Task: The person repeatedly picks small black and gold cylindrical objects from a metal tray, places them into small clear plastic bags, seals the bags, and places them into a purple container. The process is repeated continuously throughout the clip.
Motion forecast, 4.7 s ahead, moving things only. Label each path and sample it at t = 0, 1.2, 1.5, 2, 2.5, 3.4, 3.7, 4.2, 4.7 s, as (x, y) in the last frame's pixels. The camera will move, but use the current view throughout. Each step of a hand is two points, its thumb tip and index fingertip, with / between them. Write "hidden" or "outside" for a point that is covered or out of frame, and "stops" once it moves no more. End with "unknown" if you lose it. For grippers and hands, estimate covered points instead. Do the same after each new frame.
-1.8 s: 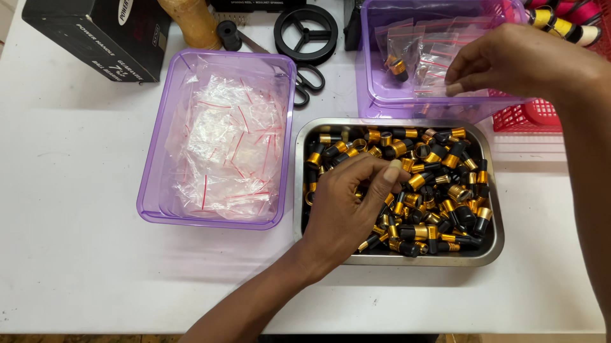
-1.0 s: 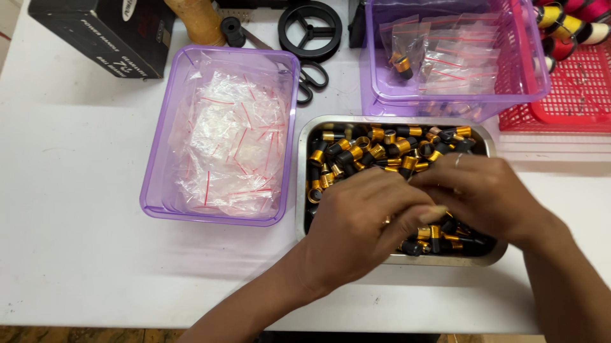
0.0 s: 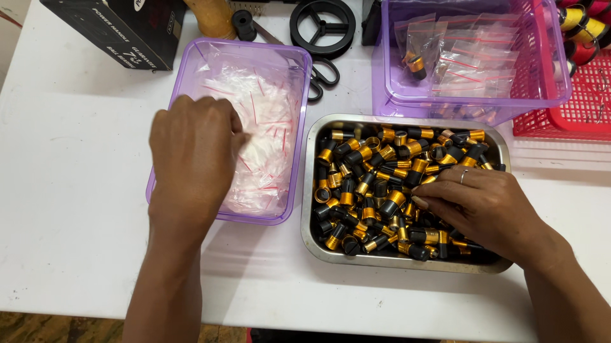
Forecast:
small clear zip bag: hidden hidden hidden hidden (264, 109) (405, 207) (403, 207) (409, 202) (435, 171)
left hand: (244, 136)/(230, 136) (269, 146)/(269, 132) (275, 161)/(282, 137) (290, 142)/(281, 135) (260, 78)/(240, 68) (416, 182)/(408, 185) (413, 185)/(407, 184) (420, 187)/(416, 164) (429, 200)/(429, 183)
right hand: (419, 202)/(418, 194) (422, 205)/(420, 195) (422, 206)/(421, 196) (422, 205)/(420, 195) (422, 205)/(419, 197) (447, 186)/(447, 172) (428, 198)/(436, 189) (429, 190)/(434, 183) (431, 191)/(436, 190)

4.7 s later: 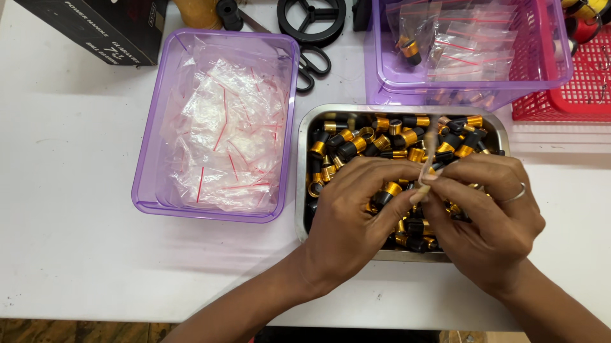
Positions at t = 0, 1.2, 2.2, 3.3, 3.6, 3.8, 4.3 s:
small clear zip bag: (429, 160) (412, 155) (409, 162) (412, 158) (412, 154) (408, 153) (410, 162)
left hand: (423, 191)/(422, 174) (405, 186)/(412, 170) (415, 186)/(413, 181) (415, 192)/(412, 196) (415, 194)/(410, 188) (408, 194)/(407, 194) (410, 199)/(400, 206)
right hand: (425, 181)/(431, 180) (420, 179)/(424, 165) (424, 183)/(423, 174) (421, 187)/(420, 180) (422, 186)/(422, 181) (420, 185)/(421, 184) (418, 187)/(415, 177)

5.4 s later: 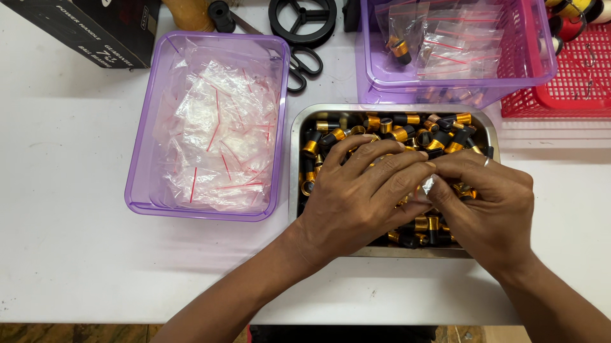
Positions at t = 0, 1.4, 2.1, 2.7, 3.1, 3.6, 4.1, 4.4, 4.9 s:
small clear zip bag: (420, 191) (392, 190) (370, 155) (376, 174) (388, 197) (396, 206) (412, 198) (423, 200) (420, 203)
black and gold cylindrical cap: (377, 193) (377, 193) (377, 193) (426, 166) (434, 187) (407, 208) (414, 202) (416, 204) (419, 204)
left hand: (436, 193)/(430, 164) (412, 199)/(411, 164) (379, 167)/(372, 118) (397, 190)/(392, 133) (408, 219)/(417, 165) (406, 223)/(423, 186) (406, 215)/(417, 185) (406, 217)/(418, 191) (413, 224)/(421, 172)
right hand: (425, 172)/(424, 174) (466, 212)/(407, 176) (407, 199)/(389, 173) (425, 178)/(433, 152) (435, 199)/(464, 182) (414, 232)/(419, 199) (435, 198)/(433, 188) (447, 201)/(450, 168) (439, 189)/(451, 181)

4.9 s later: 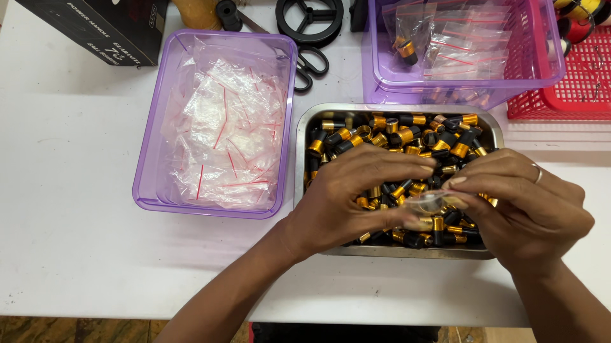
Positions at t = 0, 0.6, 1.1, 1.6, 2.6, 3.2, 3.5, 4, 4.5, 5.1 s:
small clear zip bag: (428, 203) (419, 192) (415, 197) (420, 196) (419, 202) (411, 201) (411, 193) (418, 188) (413, 196) (395, 173)
black and gold cylindrical cap: (429, 204) (419, 197) (419, 197) (423, 199) (422, 203) (416, 205) (410, 197) (414, 197) (412, 200) (398, 186)
left hand: (420, 224)/(429, 172) (409, 190)/(414, 174) (411, 187)/(410, 182) (413, 189)/(411, 181) (415, 192)/(407, 185) (406, 185)/(399, 184) (401, 176)/(391, 180) (414, 189)/(405, 177) (412, 189)/(401, 188) (378, 156)/(377, 154)
right hand: (447, 190)/(458, 181) (447, 175)/(450, 174) (438, 175)/(441, 182) (435, 179)/(436, 185) (427, 186)/(427, 191) (423, 187)/(422, 183) (434, 181)/(437, 188) (435, 176)/(437, 183) (420, 186)/(424, 186) (404, 206)/(410, 186)

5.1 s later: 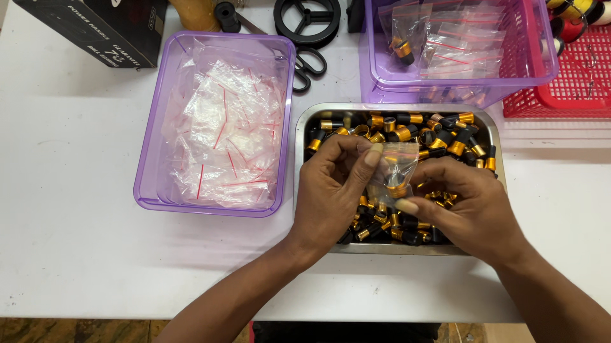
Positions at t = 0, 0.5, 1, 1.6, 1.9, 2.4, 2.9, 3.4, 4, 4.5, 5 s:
small clear zip bag: (393, 171) (384, 187) (380, 185) (383, 186) (381, 186) (383, 192) (386, 194) (408, 150) (401, 165) (441, 88) (390, 18)
black and gold cylindrical cap: (396, 184) (391, 195) (382, 200) (380, 191) (382, 191) (384, 196) (386, 198) (417, 155) (397, 187) (430, 103) (387, 27)
left hand: (377, 154)/(375, 153) (394, 164)/(388, 173) (373, 151)/(366, 161) (366, 156)/(362, 161) (361, 155)/(357, 159) (361, 167)/(362, 171) (374, 171)/(371, 170) (376, 160)/(383, 163) (390, 169)/(404, 147) (406, 187)/(399, 145) (407, 189)/(413, 176)
right hand: (403, 204)/(408, 185) (402, 202)/(406, 200) (405, 206)/(396, 191) (386, 228)/(384, 206) (391, 220)/(394, 223) (395, 216)/(396, 213) (408, 197)/(405, 194) (436, 165)/(440, 170) (426, 153)/(414, 120) (470, 73)/(475, 61) (397, 6)/(393, 9)

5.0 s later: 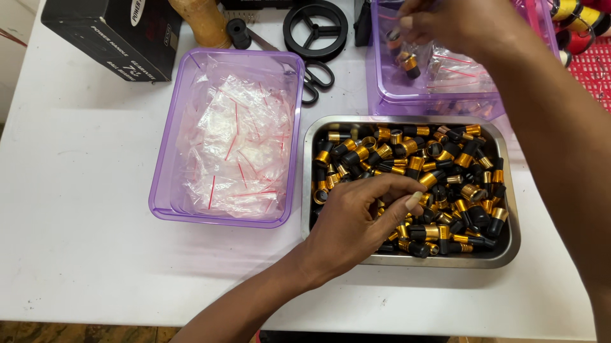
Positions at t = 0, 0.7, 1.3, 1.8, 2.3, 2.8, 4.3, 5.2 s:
small clear zip bag: (397, 33) (390, 45) stops
black and gold cylindrical cap: (394, 42) (388, 54) stops
small clear zip bag: hidden hidden hidden hidden hidden hidden (407, 172) (415, 196)
left hand: (414, 202)/(421, 190) (420, 204)/(424, 193) (419, 204)/(426, 193) (424, 205)/(423, 203) (375, 182)/(361, 171) (267, 170)/(251, 150) (406, 167)/(401, 162) (404, 187)/(402, 183)
right hand: (404, 22)/(400, 25) (403, 25)/(417, 15) (398, 41)/(387, 29) (438, 159)/(437, 153) (417, 200)/(415, 190) (416, 199)/(413, 192) (438, 183)/(448, 165) (436, 196)/(436, 188)

